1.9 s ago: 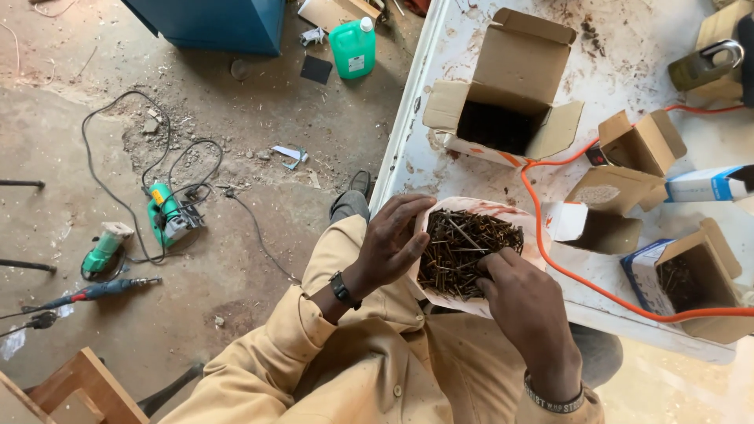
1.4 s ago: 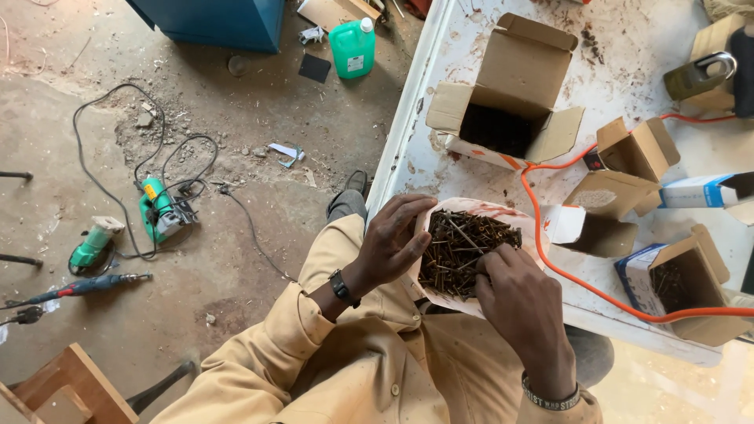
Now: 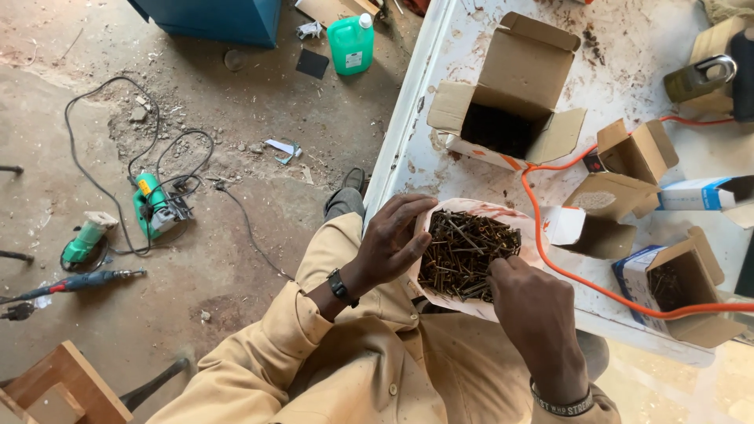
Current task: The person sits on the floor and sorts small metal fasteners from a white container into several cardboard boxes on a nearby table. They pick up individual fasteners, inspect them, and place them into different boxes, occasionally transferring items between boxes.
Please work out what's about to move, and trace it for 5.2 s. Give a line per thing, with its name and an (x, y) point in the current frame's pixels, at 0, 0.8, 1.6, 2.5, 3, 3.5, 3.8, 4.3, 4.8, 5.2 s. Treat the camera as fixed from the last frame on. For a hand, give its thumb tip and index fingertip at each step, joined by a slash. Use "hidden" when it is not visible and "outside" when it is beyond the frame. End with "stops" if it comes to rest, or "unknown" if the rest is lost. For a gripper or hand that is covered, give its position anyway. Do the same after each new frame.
brass screw: hidden hidden hidden (503, 267) (511, 269) (504, 262) (500, 261) (482, 239) hidden hidden
left hand: (427, 232)/(435, 203) (429, 231)/(436, 203) (428, 232)/(435, 204) (427, 232)/(435, 204) (432, 233)/(440, 206) (455, 258)/(455, 258) (492, 268)/(496, 261) (481, 241)/(484, 230) (472, 236)/(478, 228) (472, 237)/(477, 227)
right hand: (493, 275)/(506, 289) (463, 280)/(469, 268) (469, 280)/(484, 278) (517, 264)/(511, 278) (533, 262)/(522, 271) (526, 263)/(512, 267) (506, 260)/(499, 266) (595, 288)/(562, 281) (470, 264)/(476, 259) (469, 264)/(473, 258)

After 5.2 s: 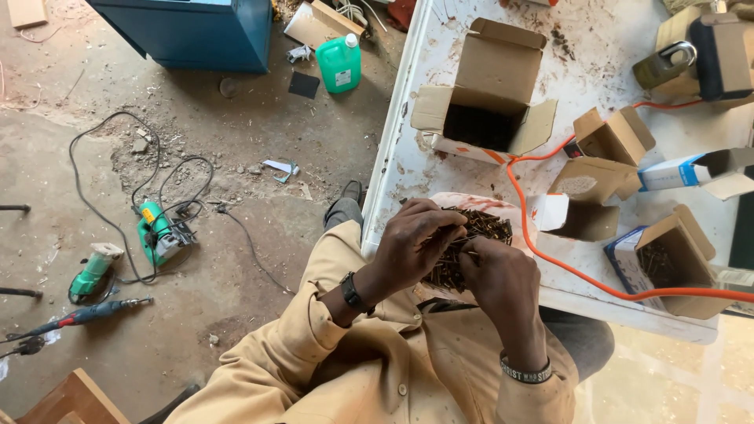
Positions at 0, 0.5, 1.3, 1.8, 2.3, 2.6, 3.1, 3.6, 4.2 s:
small bunch of brass screws: hidden hidden (486, 243) (505, 244) (497, 249) (499, 249) hidden hidden hidden
left hand: (461, 228)/(464, 217) (461, 228)/(464, 218) (457, 229)/(461, 219) (461, 231)/(464, 222) (463, 228)/(465, 221) (451, 227)/(453, 217) (445, 219)/(446, 208) (434, 208)/(438, 197) (434, 208)/(439, 199)
right hand: (465, 258)/(468, 252) (470, 243)/(471, 234) (454, 248)/(459, 238) (470, 237)/(470, 232) (483, 234)/(487, 234) (493, 237)/(492, 232) (459, 213)/(464, 213) (462, 213)/(472, 222) (460, 209)/(466, 209)

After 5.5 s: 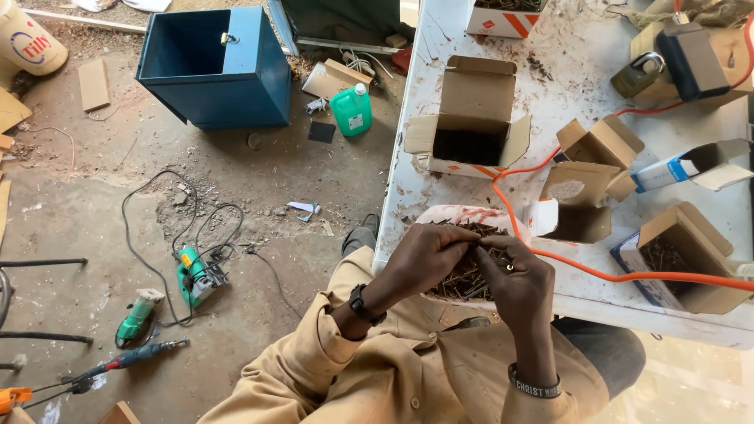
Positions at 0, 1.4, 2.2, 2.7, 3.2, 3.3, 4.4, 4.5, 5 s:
left hand: (465, 244)/(479, 235) (478, 241)/(489, 211) (474, 248)/(487, 232) (476, 248)/(482, 237) (482, 242)/(485, 235) (481, 242)/(485, 236) (471, 254)/(481, 243) stops
right hand: (479, 249)/(484, 241) (485, 244)/(485, 233) (488, 248)/(491, 241) (490, 245)/(489, 236) (530, 244)/(519, 241) (528, 246)/(518, 242) (482, 249)/(485, 245) (483, 251)/(487, 247) (491, 250)/(493, 245)

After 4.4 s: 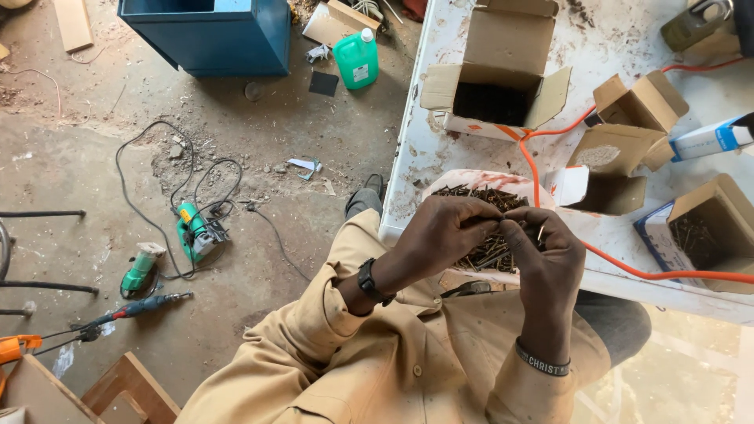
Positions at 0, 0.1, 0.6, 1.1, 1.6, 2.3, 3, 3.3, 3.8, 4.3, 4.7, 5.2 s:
brass screw: hidden hidden (508, 218) hidden hidden hidden (469, 195) hidden hidden hidden hidden hidden
small bunch of brass screws: (541, 234) (542, 233) (531, 231) (520, 230) (512, 235) (515, 241) hidden hidden hidden hidden hidden hidden
left hand: (492, 224)/(504, 213) (490, 226)/(502, 213) (492, 227)/(505, 214) (473, 205)/(479, 192) (471, 211)/(478, 204) (475, 210)/(484, 202) (470, 211)/(474, 205) (480, 212)/(483, 206) (553, 186)/(557, 186) (596, 143)/(590, 133) (420, 195)/(429, 169) (424, 223)/(428, 176)
right hand: (504, 219)/(508, 215) (506, 221)/(509, 216) (515, 221)/(516, 215) (570, 225)/(524, 187) (530, 228)/(522, 189) (529, 229)/(518, 201) (555, 258)/(532, 261) (725, 276)/(701, 296) (683, 263)/(677, 258) (628, 349)/(624, 340) (519, 273)/(514, 261) (496, 245)/(493, 219)

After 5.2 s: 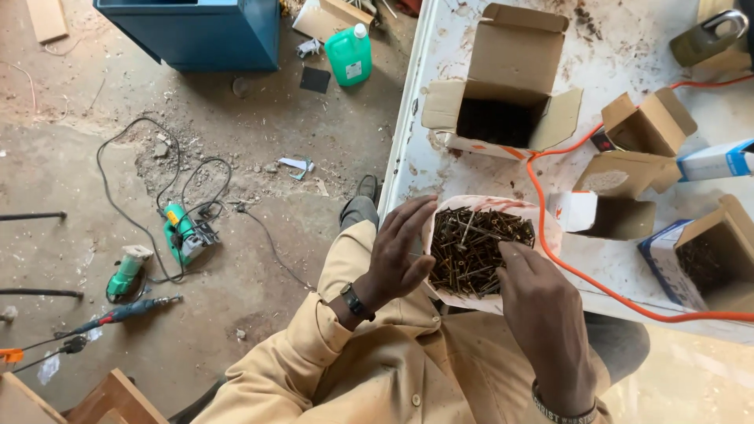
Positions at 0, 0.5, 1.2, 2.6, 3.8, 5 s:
thin brass screw: hidden hidden hidden (531, 249) (518, 224) hidden
left hand: (429, 257)/(433, 204) (422, 238)/(432, 204) (424, 239)/(432, 204) (427, 237)/(435, 205) (516, 231)/(509, 231) (454, 225)/(466, 184)
right hand: (502, 273)/(500, 246) (491, 253)/(486, 233) (495, 247)/(492, 241) (541, 257)/(555, 254) (643, 259)/(653, 245) (580, 314)/(574, 291)

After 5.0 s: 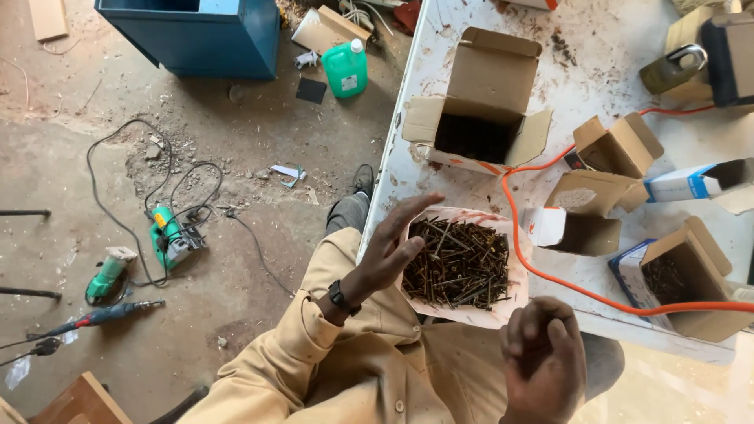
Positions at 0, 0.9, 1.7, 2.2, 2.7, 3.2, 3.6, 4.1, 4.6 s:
left hand: (422, 236)/(435, 197) (407, 232)/(426, 205) stops
right hand: (539, 326)/(535, 304) (431, 281)/(429, 275) (496, 276)/(505, 279) (457, 276)/(456, 272) (473, 262)/(484, 262) (473, 253)/(470, 246) (430, 270)/(430, 257) (475, 264)/(472, 260) (444, 270)/(436, 259)

